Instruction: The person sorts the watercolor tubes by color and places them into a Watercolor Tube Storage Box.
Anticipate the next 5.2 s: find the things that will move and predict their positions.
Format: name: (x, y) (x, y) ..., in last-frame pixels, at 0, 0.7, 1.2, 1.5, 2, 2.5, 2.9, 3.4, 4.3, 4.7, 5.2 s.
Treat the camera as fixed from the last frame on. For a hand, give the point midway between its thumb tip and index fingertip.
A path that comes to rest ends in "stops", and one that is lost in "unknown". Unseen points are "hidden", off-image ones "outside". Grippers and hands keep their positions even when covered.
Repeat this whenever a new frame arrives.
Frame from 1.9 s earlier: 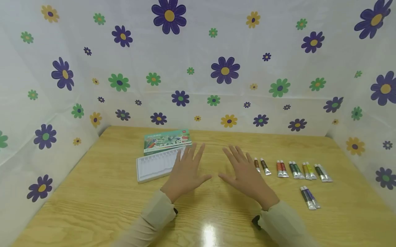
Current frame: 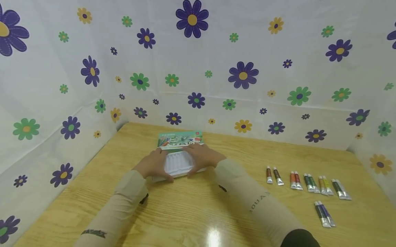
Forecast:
white plastic slotted tray: (178, 165) (214, 176) (227, 189) (227, 191) (227, 191) (227, 190) (227, 190) (227, 190) (231, 191) (236, 188) (236, 188)
left hand: (167, 164) (199, 174) (210, 185) (211, 187) (211, 182) (204, 171) (204, 171) (202, 171) (204, 171) (207, 170) (207, 170)
right hand: (180, 159) (214, 174) (227, 186) (227, 188) (228, 183) (257, 164) (259, 168) (256, 169) (254, 165) (253, 165) (258, 166)

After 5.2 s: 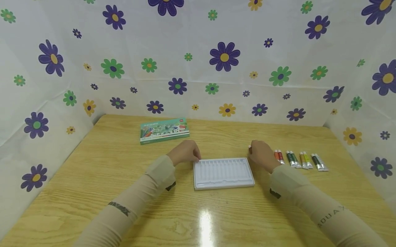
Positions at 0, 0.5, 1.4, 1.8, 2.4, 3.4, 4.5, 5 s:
reddish-brown paint tube: hidden (247, 148) (202, 168) (200, 168) stops
right hand: (243, 150) (237, 149) (196, 167) (193, 169) (194, 169) (193, 171) (199, 162) (244, 143)

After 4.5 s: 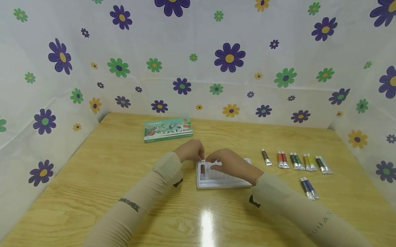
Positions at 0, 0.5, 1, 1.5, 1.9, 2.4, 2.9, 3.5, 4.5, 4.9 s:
dark brown paint tube: (266, 157) (266, 157) (266, 157) (266, 158) (265, 157) (251, 148) (222, 160) (208, 169) stops
right hand: (202, 162) (248, 144) (255, 149) (252, 152) (251, 152) (239, 145) (212, 155) (201, 164) stops

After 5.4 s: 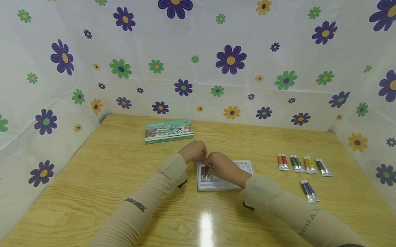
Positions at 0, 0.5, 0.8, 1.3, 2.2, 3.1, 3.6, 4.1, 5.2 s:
right hand: (200, 167) (201, 167) (201, 168) (200, 171) (203, 165) (271, 151) stops

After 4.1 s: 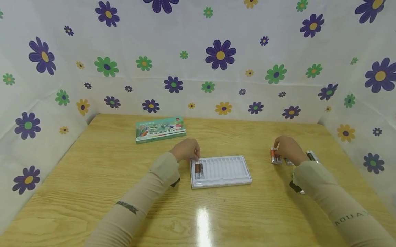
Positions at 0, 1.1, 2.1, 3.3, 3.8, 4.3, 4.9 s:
crimson red paint tube: (277, 156) (275, 155) (276, 154) (235, 148) (212, 161) (207, 169) (206, 169)
right hand: (265, 149) (264, 149) (267, 152) (225, 147) (205, 159) (199, 163) (198, 163)

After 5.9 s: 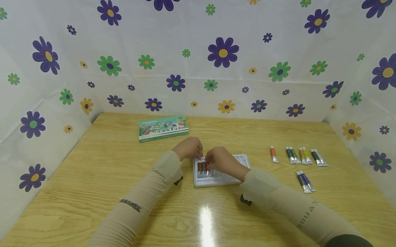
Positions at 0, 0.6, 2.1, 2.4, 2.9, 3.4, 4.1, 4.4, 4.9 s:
orange paint tube: (273, 154) (273, 154) (273, 154) (274, 155) (274, 155) (273, 154) (268, 151) (258, 146) (233, 150)
right hand: (200, 162) (200, 163) (262, 149) (264, 151) (263, 151) (263, 150) (255, 148) (246, 145) (223, 148)

